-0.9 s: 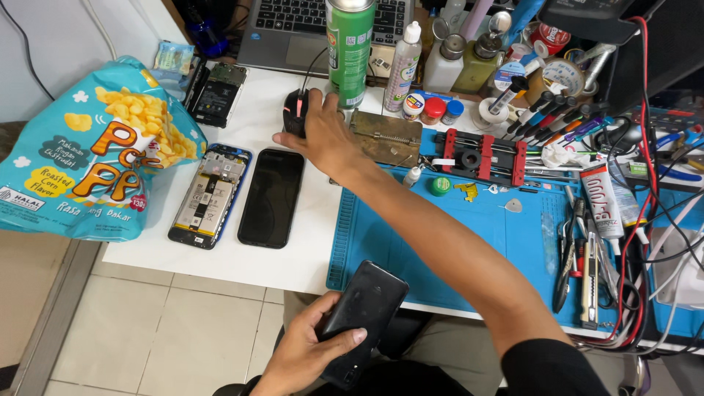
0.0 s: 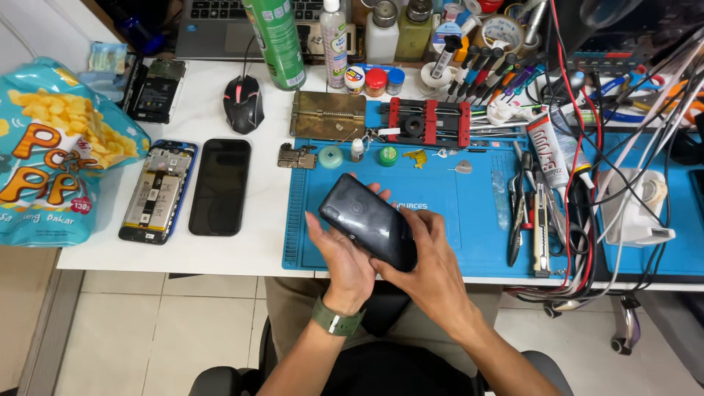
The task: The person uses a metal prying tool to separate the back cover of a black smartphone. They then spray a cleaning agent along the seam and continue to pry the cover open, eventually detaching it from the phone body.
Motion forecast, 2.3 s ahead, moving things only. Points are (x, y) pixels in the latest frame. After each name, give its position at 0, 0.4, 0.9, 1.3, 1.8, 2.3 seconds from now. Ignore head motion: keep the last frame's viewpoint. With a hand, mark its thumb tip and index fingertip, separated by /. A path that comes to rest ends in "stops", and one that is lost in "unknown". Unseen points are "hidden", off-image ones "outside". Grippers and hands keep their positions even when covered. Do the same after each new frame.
black smartphone body: (367, 224) (390, 210) (392, 245) (389, 247) (384, 233) (387, 251)
black phone back cover: (368, 222) (395, 207) (409, 241) (421, 239) (416, 228) (411, 241)
left hand: (304, 222)/(358, 186) (349, 190)/(400, 174) (340, 219)/(392, 192) (337, 218)/(395, 196) (337, 213)/(372, 191) (339, 248)/(342, 217)
right hand: (377, 273)/(401, 215) (386, 267)/(428, 213) (409, 298)/(433, 250) (430, 299)/(433, 252) (421, 278)/(440, 228) (431, 277)/(434, 231)

